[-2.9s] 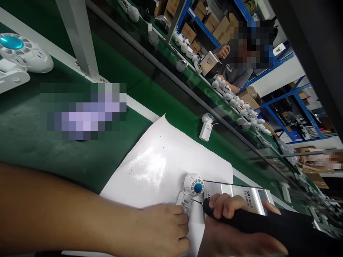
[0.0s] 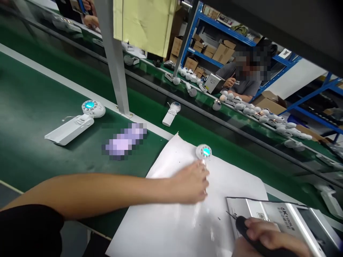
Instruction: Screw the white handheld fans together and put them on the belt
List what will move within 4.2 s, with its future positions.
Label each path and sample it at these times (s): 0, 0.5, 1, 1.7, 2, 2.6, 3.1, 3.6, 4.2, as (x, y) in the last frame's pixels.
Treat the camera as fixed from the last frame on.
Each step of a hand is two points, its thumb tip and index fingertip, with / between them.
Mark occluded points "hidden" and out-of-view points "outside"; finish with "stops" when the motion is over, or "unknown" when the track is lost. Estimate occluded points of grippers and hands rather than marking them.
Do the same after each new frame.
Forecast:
black electric screwdriver: hidden (286, 251) outside outside (297, 245) (272, 208) outside (293, 235) (288, 218)
white handheld fan with blue center: (202, 164) (192, 126) (183, 121) stops
white handheld fan with blue center: (171, 114) (171, 114) (170, 108) (207, 197) (204, 208) (201, 208) (201, 207) stops
left hand: (208, 194)/(203, 185) (186, 138)/(188, 132) (164, 112)/(157, 112) (210, 243)/(212, 243) outside outside outside outside outside

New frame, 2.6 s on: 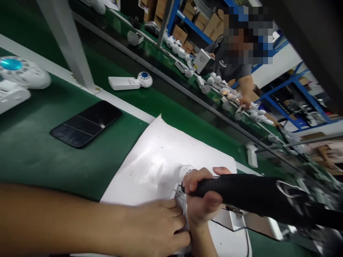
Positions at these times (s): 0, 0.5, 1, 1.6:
black electric screwdriver: (252, 194) (298, 233) (264, 214) (261, 199)
right hand: (217, 197)/(216, 174) outside/(338, 227) (309, 255)/(266, 191) (236, 193)/(230, 180)

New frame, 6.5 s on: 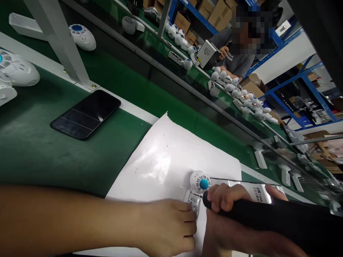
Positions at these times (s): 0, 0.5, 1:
black electric screwdriver: (271, 216) (272, 213) outside
right hand: outside/(274, 195) (257, 226)/(236, 185) outside

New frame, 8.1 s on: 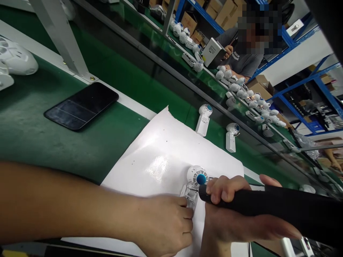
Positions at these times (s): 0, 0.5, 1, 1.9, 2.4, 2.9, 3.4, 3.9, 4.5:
black electric screwdriver: (268, 204) (268, 196) (312, 244) (268, 209) (278, 251) outside outside (278, 235) (265, 189)
white handheld fan with blue center: (192, 191) (187, 191) (190, 193) (191, 192) (212, 156) (219, 126) stops
white handheld fan with blue center: (232, 137) (232, 137) (232, 137) (232, 137) (232, 137) (202, 108) (196, 105) (196, 191) (189, 188)
left hand: (177, 250)/(178, 241) (173, 252)/(177, 241) (176, 246)/(179, 239) (184, 239)/(180, 234) (194, 176)/(194, 165) (192, 123)/(197, 118) (189, 126)/(193, 128) (181, 236)/(179, 220) (182, 243)/(179, 220)
right hand: (314, 246)/(263, 177) (246, 203)/(230, 174) outside (281, 225)/(250, 188) outside/(288, 249) unknown

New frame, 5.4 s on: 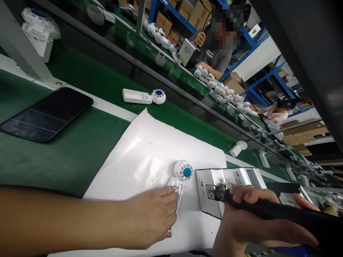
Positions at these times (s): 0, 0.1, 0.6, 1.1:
black electric screwdriver: (279, 212) (278, 213) (245, 194) (252, 186)
right hand: (332, 248)/(298, 198) (337, 254)/(292, 193) (274, 224)/(240, 173) (241, 194)/(225, 171)

